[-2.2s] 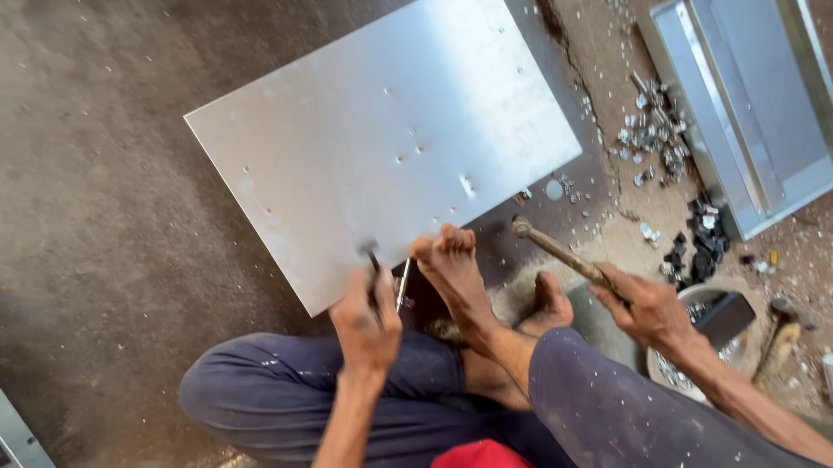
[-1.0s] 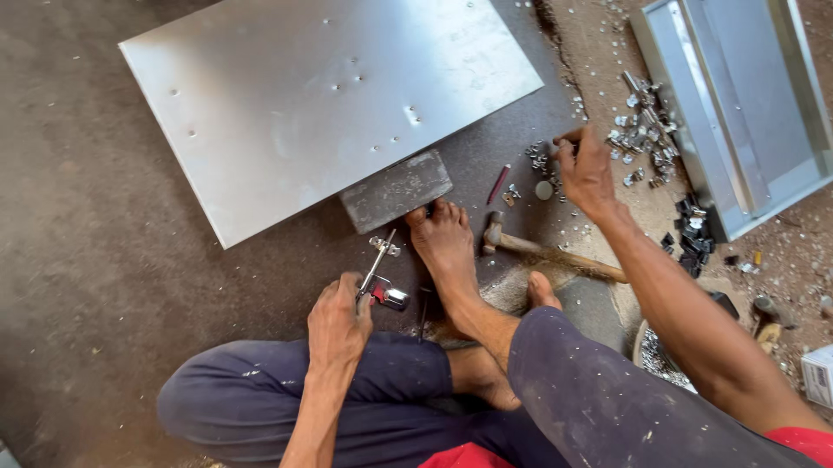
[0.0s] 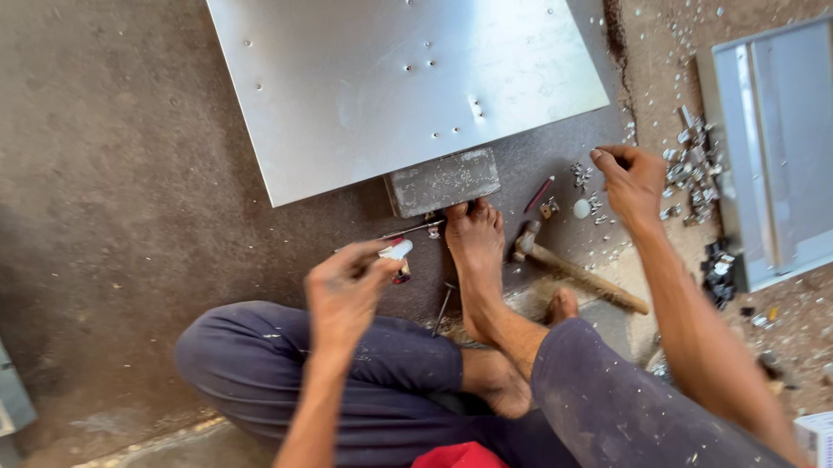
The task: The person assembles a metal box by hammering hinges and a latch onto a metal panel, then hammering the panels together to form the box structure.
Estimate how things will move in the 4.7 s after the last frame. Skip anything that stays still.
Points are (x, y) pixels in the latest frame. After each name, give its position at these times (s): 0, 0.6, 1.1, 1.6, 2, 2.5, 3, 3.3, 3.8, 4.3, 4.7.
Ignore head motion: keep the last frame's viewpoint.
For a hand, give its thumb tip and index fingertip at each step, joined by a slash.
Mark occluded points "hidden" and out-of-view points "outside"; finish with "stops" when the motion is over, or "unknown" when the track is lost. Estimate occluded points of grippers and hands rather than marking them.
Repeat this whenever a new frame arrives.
tray-shaped metal panel with punched holes: (406, 72) (406, 72) (406, 72) (406, 72) (406, 72) (406, 72) (424, 49) outside (398, 109) (357, 43) (363, 112)
rectangular iron anvil block: (442, 182) (442, 182) (442, 182) (442, 182) (442, 182) (442, 182) (442, 182) (442, 182) (444, 162) (444, 146) hidden
small steel bolt guide bracket: (396, 250) (457, 199) (473, 215) (471, 157) (453, 128) (457, 124) hidden hidden hidden hidden hidden
left hand: (388, 259)/(385, 244) (459, 225)/(455, 204) (463, 236)/(462, 217) (449, 165)/(448, 154) (429, 116)/(433, 127) (434, 122)/(436, 114) (325, 169)/(321, 155) (625, 210)/(617, 204) (438, 171)/(447, 176) (373, 87)/(381, 92) (428, 195)/(428, 194)
right hand: (592, 156)/(594, 154) (476, 218)/(473, 210) (493, 215)/(488, 203) (488, 154)/(486, 141) (475, 124)/(475, 118) (475, 122)/(472, 110) (463, 170)/(473, 129) (612, 33)/(643, 37) (485, 166)/(465, 177) (408, 152)/(450, 113) (525, 148)/(520, 141)

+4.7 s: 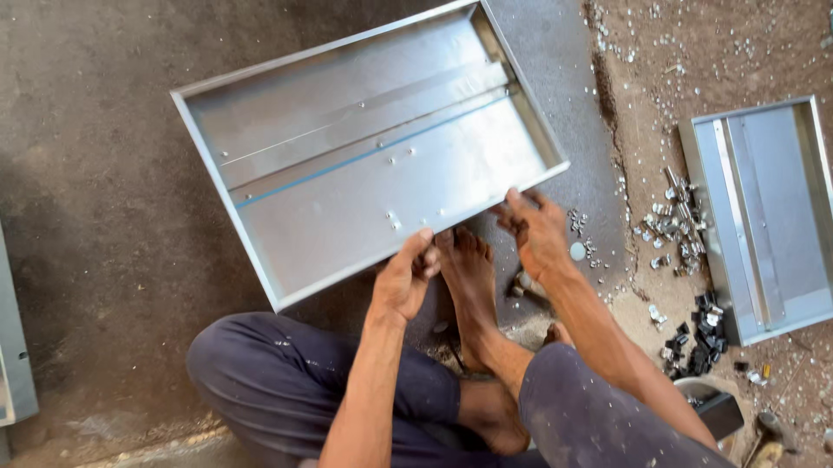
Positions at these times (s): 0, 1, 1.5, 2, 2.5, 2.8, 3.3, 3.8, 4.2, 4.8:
tray-shaped metal panel with punched holes: (371, 153) (367, 151) (376, 155) (364, 140) (415, 130) (422, 112) (440, 109) (440, 111) (479, 88) (479, 88)
wooden-handled hammer: (534, 294) (531, 261) (563, 224) (491, 239) (548, 112) (535, 186) (603, 195) (589, 251) (580, 283) (599, 285)
left hand: (424, 228)/(425, 228) (427, 228)/(400, 205) (429, 229)/(389, 202) (423, 226)/(395, 202) (448, 204)/(450, 210) (442, 208)/(400, 192) (440, 205)/(400, 183) (438, 205)/(416, 190) (519, 234)/(510, 221) (555, 254)/(555, 234)
right hand: (514, 190)/(511, 184) (551, 308)/(546, 296) (466, 267)/(466, 259) (490, 262)/(489, 259) (506, 186)/(530, 166) (533, 240)/(542, 251) (572, 273)/(563, 282) (487, 267)/(489, 265) (572, 322)/(584, 318) (611, 234)/(613, 229)

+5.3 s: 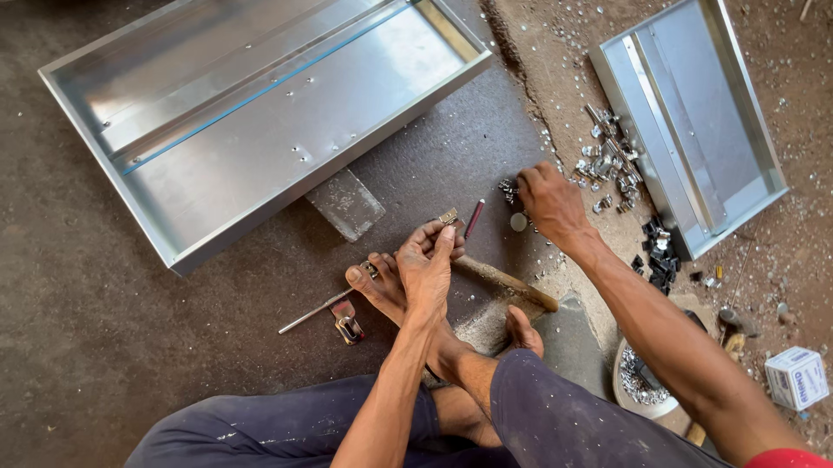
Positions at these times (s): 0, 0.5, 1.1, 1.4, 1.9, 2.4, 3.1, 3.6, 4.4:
tray-shaped metal panel with punched holes: (267, 107) (267, 107) (267, 107) (267, 107) (220, 79) (211, 78) (348, 136) (317, 126) (312, 154)
wooden-handled hammer: (498, 278) (498, 278) (498, 278) (498, 278) (498, 278) (498, 278) (498, 278) (498, 278) (462, 251)
small steel latch staple plate: (449, 218) (448, 211) (451, 220) (437, 209) (260, 56) (196, 30) hidden hidden hidden
left hand: (450, 229)/(447, 221) (446, 225)/(446, 217) (445, 229)/(445, 219) (376, 208)/(362, 172) (151, 6)/outside (171, 19)/outside (366, 252)/(352, 237) (324, 214)/(322, 202) (365, 253)/(362, 236)
right hand: (516, 183)/(522, 179) (462, 222)/(463, 212) (458, 217)/(457, 212) (449, 209)/(438, 192) (293, 80)/(287, 52) (210, 38)/(217, 14) (381, 175)/(385, 179) (385, 181)/(382, 170) (501, 281)/(511, 254)

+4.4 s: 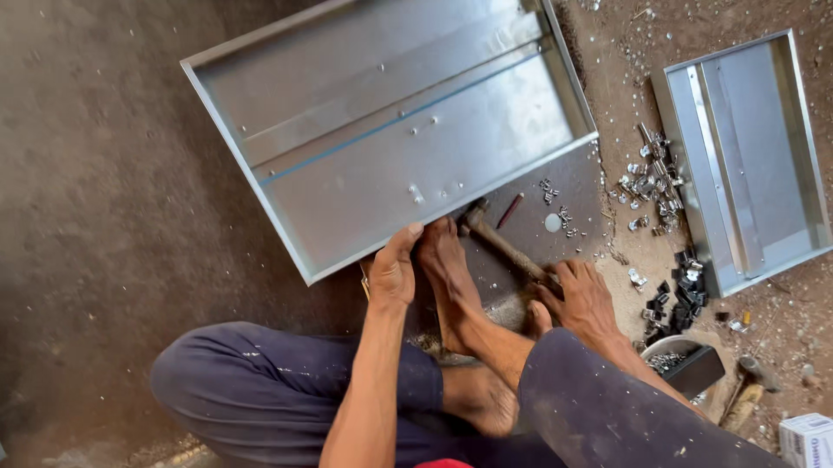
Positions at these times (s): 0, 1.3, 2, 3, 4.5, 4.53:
tray-shaped metal panel with punched holes: (391, 130) (387, 135) (388, 132) (420, 108) (418, 97) (419, 97)
wooden-handled hammer: (510, 251) (471, 243) (544, 258) hidden (703, 226) (692, 230)
left hand: (415, 235)/(415, 218) (419, 229)/(411, 215) (411, 225)/(407, 214) (408, 189)/(406, 192) (344, 178)/(304, 170) (343, 180)/(303, 172)
right hand: (537, 290)/(552, 266) (510, 273)/(509, 281) (564, 292)/(579, 290) (436, 204)/(443, 166) (409, 227)/(422, 198) (412, 229)/(425, 201)

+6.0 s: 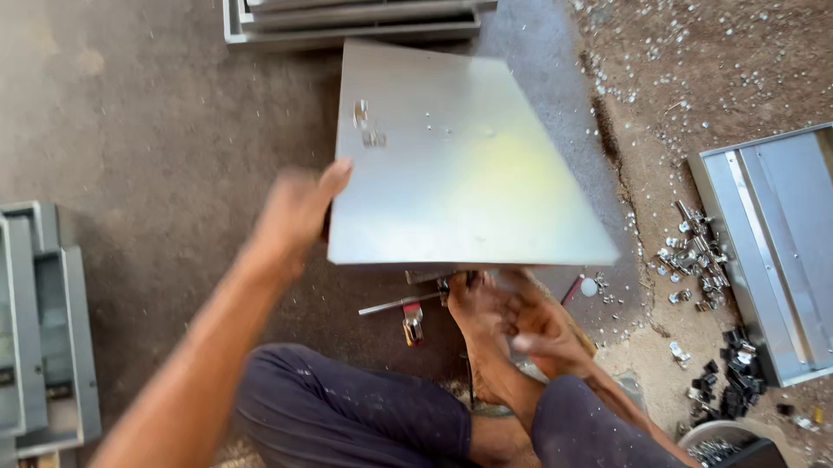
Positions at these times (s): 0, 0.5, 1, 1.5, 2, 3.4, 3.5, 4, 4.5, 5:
tray-shaped metal panel with punched holes: (456, 162) (458, 152) (442, 179) (442, 179) (442, 179) (442, 179) (442, 179) (442, 179) (442, 179) (435, 177)
latch bolt rod with red hasp: (409, 308) (382, 298) (315, 286) (450, 216) (423, 168) (396, 157) (397, 157) (398, 157) (401, 161) (394, 165)
small steel bolt guide bracket: (361, 114) (370, 134) (375, 177) stops
small steel latch staple plate: (374, 138) (386, 155) (392, 204) stops
small steel bolt guide bracket: (442, 291) (388, 274) (328, 254) (505, 222) (490, 176) (423, 168) stops
left hand: (342, 170)/(348, 200) (436, 299)/(442, 283) (325, 265)/(325, 257) (505, 223)/(505, 212) (483, 173)/(481, 169) (413, 168)/(412, 161) (412, 169)/(412, 161) (414, 169)/(414, 156) (418, 165)/(417, 154) (368, 199)/(333, 181)
right hand: (516, 337)/(504, 275) (558, 230)/(544, 233) (561, 315)/(552, 317) (605, 263)/(597, 248) (601, 251)/(600, 245) (424, 152)/(423, 152) (427, 152)/(425, 154) (431, 138)/(428, 137) (433, 162)/(447, 138) (429, 170)/(420, 155)

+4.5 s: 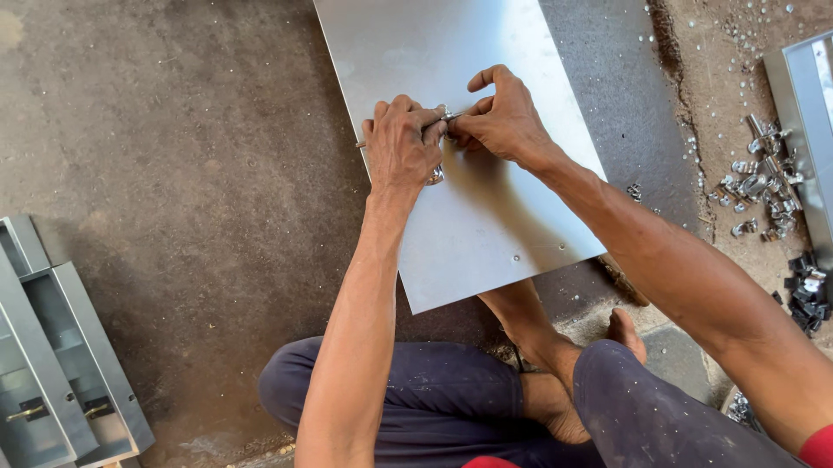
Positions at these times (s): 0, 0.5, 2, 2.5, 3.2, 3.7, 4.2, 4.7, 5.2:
tray-shaped metal panel with punched holes: (466, 137) (463, 142) (458, 207) (397, 139) (397, 191) (392, 180) (396, 180) (410, 180) (426, 195)
wooden-handled hammer: (620, 278) (620, 278) (620, 278) (620, 278) (580, 259) (563, 258) (521, 198) (518, 224) (572, 214)
latch bolt rod with red hasp: (427, 137) (418, 140) (530, 275) (447, 195) (485, 278) (484, 266) (479, 269) (488, 272) (500, 289)
left hand: (440, 127)/(439, 112) (386, 173)/(343, 153) (442, 255)/(455, 237) (367, 159)/(384, 139) (414, 228)/(431, 215) (411, 219)/(428, 207) (414, 218)/(432, 206) (418, 217)/(438, 205) (434, 224)/(455, 213)
right hand: (459, 123)/(474, 89) (455, 133)/(443, 114) (531, 223)/(495, 217) (447, 238)/(467, 178) (596, 277)/(611, 255) (605, 315)/(598, 306) (562, 264)/(567, 270) (527, 275)/(533, 267) (575, 279)/(594, 274)

